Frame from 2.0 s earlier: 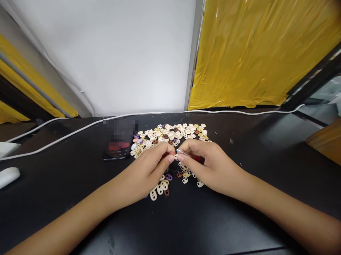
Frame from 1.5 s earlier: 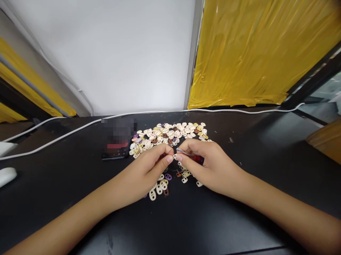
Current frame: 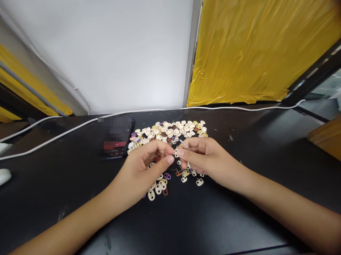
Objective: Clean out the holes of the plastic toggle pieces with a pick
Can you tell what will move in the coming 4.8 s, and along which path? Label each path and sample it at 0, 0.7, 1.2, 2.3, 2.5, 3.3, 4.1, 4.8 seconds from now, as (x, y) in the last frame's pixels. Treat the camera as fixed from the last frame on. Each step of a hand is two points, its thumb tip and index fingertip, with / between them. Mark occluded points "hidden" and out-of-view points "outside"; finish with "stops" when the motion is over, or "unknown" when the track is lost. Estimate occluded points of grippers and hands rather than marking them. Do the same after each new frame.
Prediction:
metal pick with red and purple handle: (194, 153) (200, 150) (212, 138) (195, 157) (195, 157) (196, 155) (204, 149) (216, 125)
cream plastic toggle: (176, 152) (182, 145) (196, 131) (175, 161) (176, 161) (176, 158) (190, 158) hidden
left hand: (174, 157)/(174, 156) (168, 155)/(166, 160) (166, 169)/(164, 168) (176, 165)/(169, 162) (176, 165)/(168, 163) (174, 164)/(171, 159) (168, 154)/(170, 148) (170, 160)/(174, 162)
right hand: (175, 153)/(182, 163) (180, 143)/(188, 155) (192, 128)/(200, 141) (178, 160)/(185, 167) (180, 160)/(186, 167) (178, 158)/(183, 166) (190, 157)/(195, 165) (202, 127)/(207, 133)

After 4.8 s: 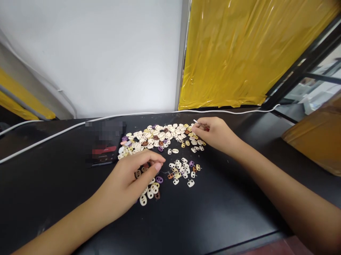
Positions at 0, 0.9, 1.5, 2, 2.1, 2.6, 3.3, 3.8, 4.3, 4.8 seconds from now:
metal pick with red and purple handle: (206, 128) (195, 136) (185, 154) (180, 162) (180, 162) (181, 164) (183, 157) (196, 150) (205, 129) (203, 134)
cream plastic toggle: hidden (180, 138) (161, 160) (157, 157) (157, 156) (162, 158) (164, 160) (152, 171) hidden hidden
left hand: (162, 164)/(166, 165) (160, 163)/(167, 154) (165, 162)/(166, 159) (162, 156)/(157, 158) (162, 156)/(157, 158) (166, 160)/(160, 162) (165, 158)/(162, 159) (152, 168)/(158, 174) (159, 182)/(160, 185) (156, 175)/(160, 183)
right hand: (192, 130)/(197, 136) (181, 135)/(182, 143) (167, 158)/(170, 157) (173, 161)/(171, 168) (174, 161)/(172, 168) (172, 165)/(174, 171) (165, 161)/(169, 163) (183, 161)/(188, 164) (193, 133)/(193, 135) (194, 141)/(195, 142)

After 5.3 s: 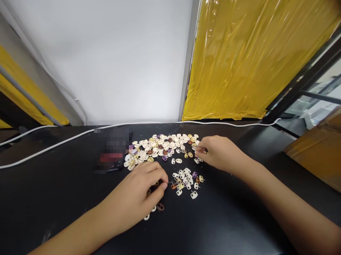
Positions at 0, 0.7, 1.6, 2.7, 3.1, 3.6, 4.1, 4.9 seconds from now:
metal pick with red and purple handle: (205, 151) (193, 165) (182, 171) (192, 168) (189, 169) (194, 163) (188, 171) (186, 171)
cream plastic toggle: (196, 152) (172, 170) (163, 167) (163, 164) (168, 173) (161, 168) (165, 170) (166, 170)
left hand: (163, 182)/(167, 189) (174, 179)/(178, 168) (167, 167)/(172, 164) (167, 164)/(171, 162) (172, 172)/(174, 167) (164, 167)/(167, 164) (170, 170)/(170, 166) (170, 171)/(171, 167)
right hand: (200, 152)/(202, 156) (176, 165)/(179, 175) (178, 172)/(178, 180) (177, 170)/(178, 174) (172, 169)/(179, 178) (178, 167)/(185, 174) (172, 173)/(175, 179) (171, 172)/(175, 178)

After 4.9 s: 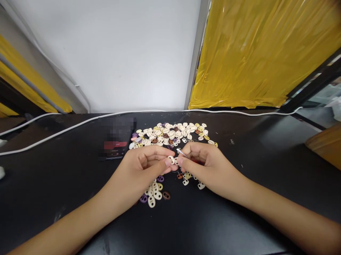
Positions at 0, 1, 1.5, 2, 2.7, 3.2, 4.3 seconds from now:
metal pick with red and purple handle: (194, 161) (194, 173) (195, 172) (194, 173) (208, 157) (216, 142) (213, 132)
left hand: (176, 161)/(177, 156) (166, 164)/(180, 155) (166, 160)/(176, 148) (169, 158)/(177, 154) (162, 166)/(162, 173) (173, 180)/(174, 191) (162, 149)/(160, 155)
right hand: (177, 162)/(181, 168) (169, 166)/(176, 169) (171, 163)/(176, 168) (170, 163)/(178, 167) (190, 143)/(198, 154) (202, 129)/(208, 138) (198, 132)/(201, 134)

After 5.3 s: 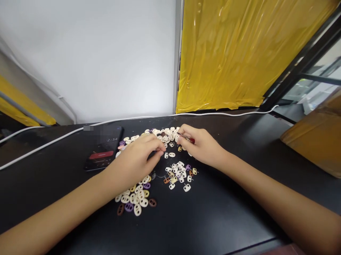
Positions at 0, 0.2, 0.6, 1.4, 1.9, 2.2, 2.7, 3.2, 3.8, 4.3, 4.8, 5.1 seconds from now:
metal pick with red and purple handle: (191, 140) (194, 137) (196, 135) (192, 138) (190, 145) (187, 151) stops
cream plastic toggle: hidden hidden hidden hidden (175, 148) (170, 154) (169, 155) (169, 155) (169, 152) (170, 157) (170, 153) (169, 153)
left hand: (161, 150)/(165, 153) (170, 143)/(173, 146) (172, 141)/(172, 145) (171, 145)/(171, 148) (168, 146)/(170, 152) (163, 152)/(165, 158) (162, 153)/(164, 160) (164, 152)/(167, 158) (168, 154)/(167, 154) (166, 172)/(168, 170) (165, 160)/(169, 158) (165, 157)/(168, 154)
right hand: (180, 139)/(183, 142) (182, 135)/(184, 139) (185, 134)/(186, 136) (183, 140)/(183, 142) (179, 147)/(181, 152) (174, 154)/(177, 160) (175, 155)/(178, 160) (173, 155)/(177, 160) (173, 153)/(176, 158) (175, 157)/(181, 163) (172, 152)/(177, 159) (172, 152)/(173, 159)

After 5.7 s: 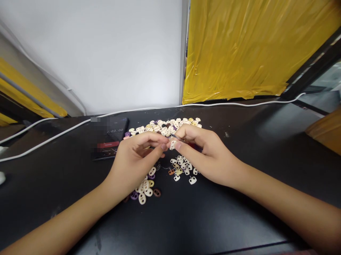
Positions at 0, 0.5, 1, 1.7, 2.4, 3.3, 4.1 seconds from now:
metal pick with red and purple handle: (192, 145) (192, 147) (191, 149) (192, 146) (199, 142) (197, 131) (196, 134)
cream plastic toggle: (173, 145) (174, 152) (173, 156) (173, 150) (183, 148) hidden hidden
cream plastic toggle: hidden hidden hidden hidden hidden (183, 130) (174, 139)
left hand: (168, 146)/(169, 143) (170, 157)/(169, 149) (168, 159)/(170, 150) (172, 154)/(161, 144) (165, 147)/(163, 140) (153, 149)/(160, 150) (156, 156)/(165, 144)
right hand: (176, 145)/(179, 151) (180, 154)/(182, 159) (180, 157)/(183, 161) (179, 152)/(181, 156) (186, 148)/(190, 155) (187, 131)/(187, 132) (171, 143)/(176, 141)

